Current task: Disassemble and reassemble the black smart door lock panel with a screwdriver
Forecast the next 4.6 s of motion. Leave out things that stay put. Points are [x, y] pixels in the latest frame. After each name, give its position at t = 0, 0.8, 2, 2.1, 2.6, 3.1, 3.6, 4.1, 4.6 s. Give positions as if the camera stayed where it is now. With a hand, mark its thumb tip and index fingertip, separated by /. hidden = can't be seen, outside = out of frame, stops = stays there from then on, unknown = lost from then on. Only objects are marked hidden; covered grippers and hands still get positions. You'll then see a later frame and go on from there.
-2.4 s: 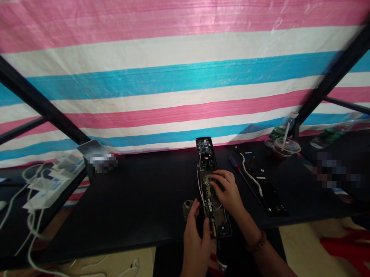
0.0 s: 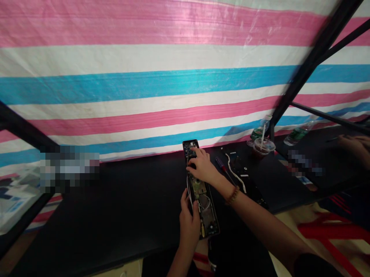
left hand: [194, 201]/[187, 190] [197, 202]/[188, 190] [198, 203]/[188, 191] [198, 203]/[188, 190] [199, 204]/[187, 191] [199, 204]/[188, 191] [200, 204]/[188, 191] [193, 203]/[190, 192] [196, 203]/[196, 191]
right hand: [187, 169]/[189, 168] [189, 172]/[187, 173] [192, 173]/[191, 175] [192, 173]/[191, 174] [192, 172]/[191, 174] [192, 172]/[190, 174] [193, 173]/[189, 169] [190, 170]/[187, 165] [190, 166]/[184, 160]

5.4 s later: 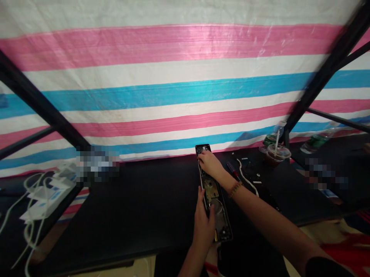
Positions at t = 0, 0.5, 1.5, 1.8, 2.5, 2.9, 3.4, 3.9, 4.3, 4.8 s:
black metal back plate: [258, 182] [258, 182] [256, 183] [259, 183] [271, 180] [263, 185] [220, 195] [202, 183] [191, 183] [185, 181]
left hand: [211, 204]/[204, 190] [211, 206]/[207, 192] [208, 204]/[203, 193] [208, 203]/[202, 191] [209, 203]/[203, 192] [208, 203]/[202, 193] [216, 186]/[215, 182] [202, 186]/[201, 179] [187, 183]/[190, 178] [188, 196]/[192, 181]
right hand: [200, 160]/[198, 162] [201, 160]/[199, 162] [268, 190]/[266, 186] [271, 209]/[268, 207] [296, 199]/[297, 202] [301, 225]/[296, 226] [248, 243]/[244, 246] [230, 247]/[227, 242] [222, 255]/[215, 253] [206, 243]/[208, 244]

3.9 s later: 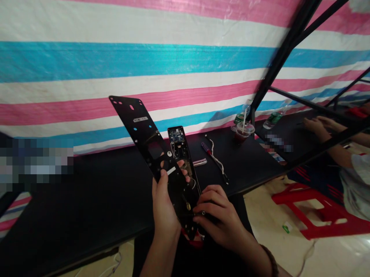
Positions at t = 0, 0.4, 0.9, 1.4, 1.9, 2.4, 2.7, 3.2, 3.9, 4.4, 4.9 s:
black metal back plate: [164, 165] [152, 167] [146, 166] [154, 162] [152, 150] [156, 155] [162, 165] [161, 181] [176, 182] [178, 186] [179, 187]
white connector cable: [216, 158] [216, 158] [216, 158] [216, 158] [216, 158] [216, 158] [216, 158] [218, 161] [217, 165] [216, 169] hidden
left hand: [165, 168]/[168, 161] [150, 168]/[156, 162] [147, 181]/[158, 165] [161, 178]/[159, 160] [169, 180]/[157, 158] [165, 174]/[159, 159] [177, 191]/[158, 171] [164, 187]/[160, 176] [177, 186]/[174, 178] [182, 189]/[180, 180] [183, 190]/[181, 179]
right hand: [196, 218]/[193, 214] [190, 226]/[183, 226] [175, 220]/[178, 219] [171, 224]/[180, 221] [172, 207]/[185, 221] [172, 226]/[173, 229] [175, 233]/[175, 234] [203, 136]/[204, 137] [184, 141]/[183, 142] stops

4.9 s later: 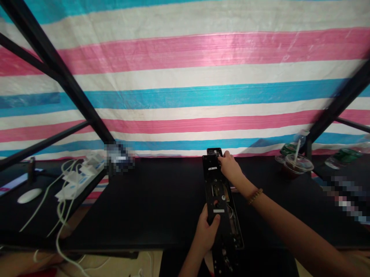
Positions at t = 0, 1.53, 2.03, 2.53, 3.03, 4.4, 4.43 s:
black metal back plate: [219, 209] [219, 227] [226, 216] [224, 203] [222, 193] stops
white connector cable: hidden [237, 189] [221, 206] [226, 193] [231, 194] [230, 201] [230, 201]
left hand: [220, 213]/[217, 201] [215, 238]/[216, 234] [227, 230]/[226, 227] [225, 203]/[214, 186] [235, 231]/[241, 215] [224, 210]/[214, 192] [224, 210]/[215, 192]
right hand: [224, 162]/[219, 162] [235, 164]/[232, 164] [229, 169]/[225, 169] [233, 210]/[230, 198] [232, 186]/[227, 178] [228, 186]/[222, 190] [227, 185]/[222, 190]

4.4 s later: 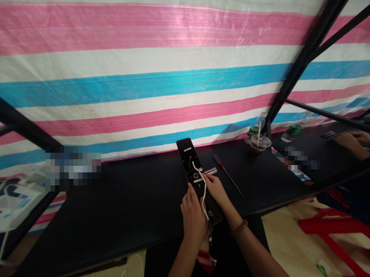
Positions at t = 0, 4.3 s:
screwdriver with red and clear handle: [226, 172] [254, 225]
left hand: [200, 198]/[190, 184] [175, 218]/[176, 215]
right hand: [201, 175]/[198, 180] [247, 226]/[239, 222]

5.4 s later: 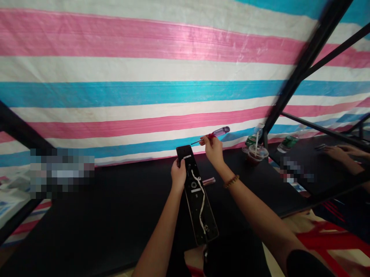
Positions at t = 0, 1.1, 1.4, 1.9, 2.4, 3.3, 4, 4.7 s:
screwdriver with red and clear handle: [210, 137] [208, 133] [209, 134] [208, 133] [208, 133] [205, 135] [221, 142] [235, 150]
left hand: [184, 158]/[183, 157] [183, 159]/[184, 157] [183, 159]/[184, 157] [183, 159]/[184, 157] [183, 159]/[184, 157] [183, 159]/[184, 157] [182, 152]/[180, 148] [190, 169]/[191, 167]
right hand: [204, 136]/[202, 140] [201, 133]/[200, 137] [202, 133]/[201, 137] [201, 133]/[200, 138] [201, 133]/[201, 137] [198, 136]/[197, 140] [216, 139]/[211, 143] [226, 153]/[221, 154]

